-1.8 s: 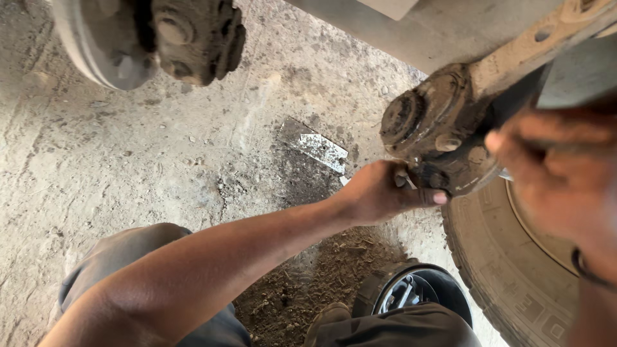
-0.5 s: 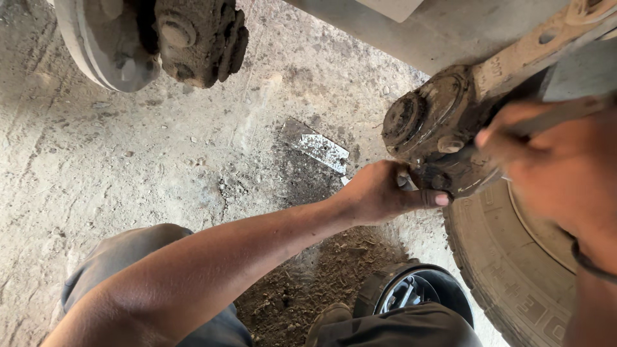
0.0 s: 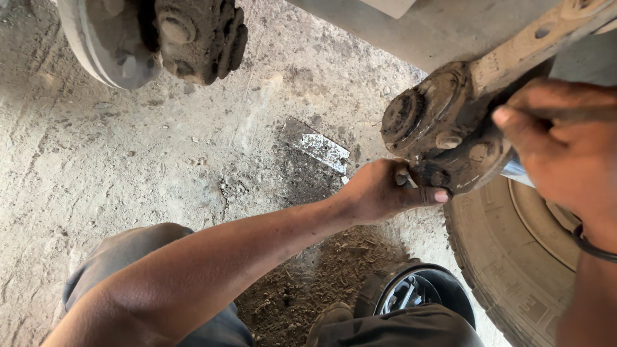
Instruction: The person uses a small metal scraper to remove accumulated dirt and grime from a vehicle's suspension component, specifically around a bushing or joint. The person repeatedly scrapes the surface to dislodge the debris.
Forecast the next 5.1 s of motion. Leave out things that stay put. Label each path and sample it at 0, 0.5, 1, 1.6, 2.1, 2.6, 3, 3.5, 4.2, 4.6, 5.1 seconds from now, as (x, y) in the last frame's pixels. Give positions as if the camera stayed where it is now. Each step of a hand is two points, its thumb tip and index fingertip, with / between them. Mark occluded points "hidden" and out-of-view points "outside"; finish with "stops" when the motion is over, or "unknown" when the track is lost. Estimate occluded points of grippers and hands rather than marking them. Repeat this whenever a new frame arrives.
flat metal scraper: (550, 114) (542, 144) (544, 127) (505, 172) (430, 225) (442, 182) (453, 182) (456, 175) (467, 166) stops
left hand: (443, 205)/(422, 190) (442, 207)/(421, 196) (443, 207)/(422, 192) (445, 206)/(424, 192) (430, 182)/(428, 215) (438, 186)/(432, 202) (438, 212)/(435, 179) (425, 211)/(448, 169) (426, 211)/(455, 165) (454, 191)/(435, 131) (431, 217)/(454, 170)
right hand: (503, 109)/(509, 122) (487, 141)/(491, 154) (495, 133)/(497, 151) (480, 157)/(492, 175) (436, 210)/(439, 209) (400, 246)/(392, 234) (385, 237)/(386, 226) (390, 214)/(380, 190) (418, 222)/(394, 199) (414, 223)/(391, 198) (402, 226)/(398, 195)

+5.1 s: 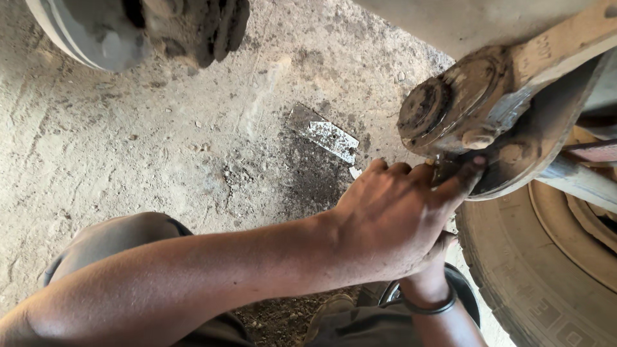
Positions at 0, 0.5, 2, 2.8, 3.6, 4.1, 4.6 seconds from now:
flat metal scraper: (490, 159) hidden hidden hidden (482, 161) (468, 157) (486, 147)
left hand: (445, 218)/(475, 167) (449, 225)/(462, 167) (454, 248)/(476, 167) (459, 227)/(486, 157) (448, 198)/(470, 168) (441, 191)/(464, 154) (443, 181)/(471, 154)
right hand: (411, 225)/(409, 190) (391, 237)/(406, 199) (422, 214)/(415, 195) (425, 236)/(429, 204) (393, 220)/(421, 180) (407, 212)/(399, 206) (418, 217)/(414, 197)

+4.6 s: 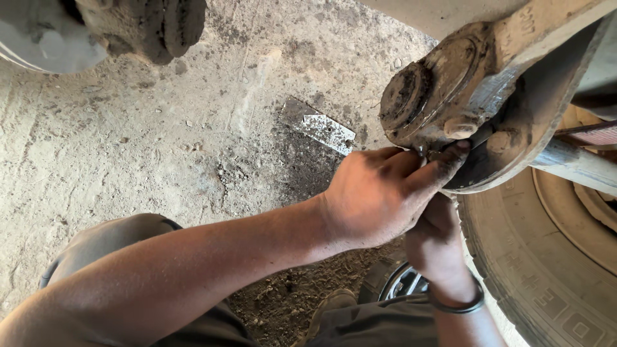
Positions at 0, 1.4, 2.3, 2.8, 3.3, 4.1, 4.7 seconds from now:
flat metal scraper: (479, 137) (446, 174) outside (553, 163) (571, 103) (599, 101) outside
left hand: (434, 175)/(462, 145) (419, 206)/(436, 139) (455, 106)/(451, 106) (452, 124)/(424, 16) (453, 129)/(424, 15) (441, 127)/(413, 21) (442, 130)/(413, 19)
right hand: (413, 212)/(407, 193) (409, 251)/(406, 244) (598, 205)/(581, 203) (512, 142)/(525, 133) (526, 102)/(531, 101) (544, 96)/(564, 85) (531, 77)/(547, 86)

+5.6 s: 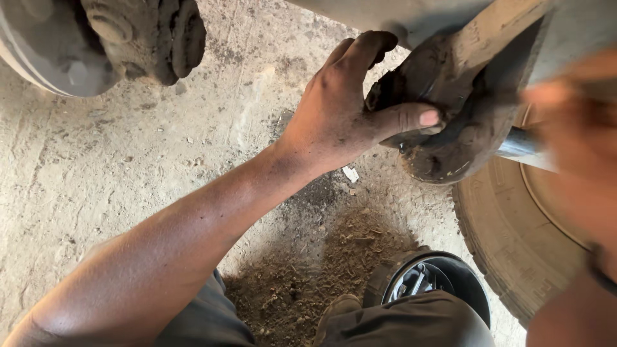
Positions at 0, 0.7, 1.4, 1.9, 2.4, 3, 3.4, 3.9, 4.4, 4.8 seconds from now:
flat metal scraper: (578, 104) (559, 107) (539, 66) (537, 81) (533, 70) (557, 94) (558, 99) (554, 95) (526, 140) (543, 180)
left hand: (426, 133)/(395, 45) (430, 131)/(392, 38) (430, 126)/(398, 53) (424, 124)/(401, 65) (433, 129)/(400, 50) (430, 126)/(401, 52) (435, 127)/(405, 51) (429, 127)/(400, 50) stops
right hand: (541, 105)/(530, 97) (498, 105)/(501, 102) (506, 84)/(511, 86) (497, 75)/(502, 86) (502, 83)/(504, 93) (513, 99)/(517, 111) (521, 110)/(524, 118) (518, 114)/(517, 118) (493, 134)/(496, 145) (496, 172)/(500, 183)

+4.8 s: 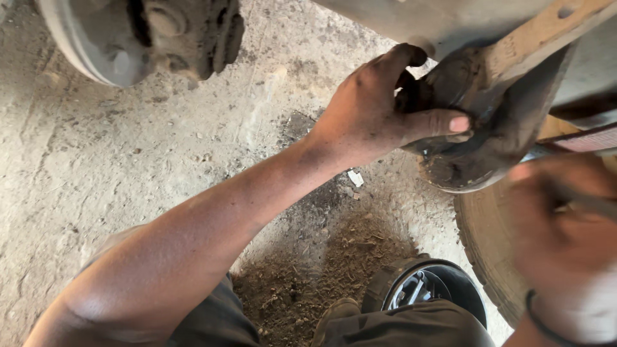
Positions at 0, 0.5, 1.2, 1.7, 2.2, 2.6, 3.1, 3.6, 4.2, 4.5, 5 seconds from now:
flat metal scraper: (564, 193) (550, 227) (565, 235) (539, 227) (531, 253) (463, 232) (449, 227) (464, 229) (486, 235) (473, 235) (487, 236)
left hand: (456, 137)/(427, 62) (462, 130)/(437, 58) (454, 133)/(428, 59) (456, 133)/(431, 69) (464, 258)/(484, 193) (463, 193)/(464, 199) (467, 189)/(473, 194) (475, 183)/(476, 199) (491, 189)/(490, 213) (468, 188)/(468, 221) (484, 184)/(489, 211)
right hand: (517, 183)/(520, 194) (505, 189)/(502, 201) (548, 202)/(535, 222) (530, 180)/(533, 195) (520, 222)/(519, 235) (450, 214)/(466, 218) (462, 233)/(431, 241) (454, 252)/(447, 260) (473, 265)/(466, 262) (471, 253)/(452, 261) (490, 237)/(462, 246)

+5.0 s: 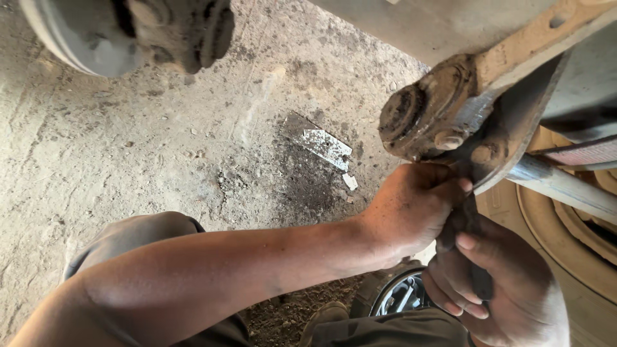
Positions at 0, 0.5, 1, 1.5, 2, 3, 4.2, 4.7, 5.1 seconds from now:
flat metal scraper: (472, 236) (490, 248) (469, 239) (479, 239) (467, 232) (497, 241) (472, 250) (469, 179) (471, 177)
left hand: (471, 184)/(476, 211) (490, 204)/(504, 226) (468, 191)/(466, 219) (486, 217)/(493, 220) (467, 187)/(465, 214) (512, 188)/(510, 203) (475, 204)/(476, 219) (464, 191)/(461, 194) (456, 192)/(457, 185)
right hand: (475, 237)/(448, 246) (497, 268)/(458, 267) (467, 249)/(429, 248) (476, 258)/(436, 248) (465, 245)/(423, 239) (439, 253)/(422, 237) (447, 256)/(425, 259) (437, 231)/(412, 225) (429, 235)/(421, 265)

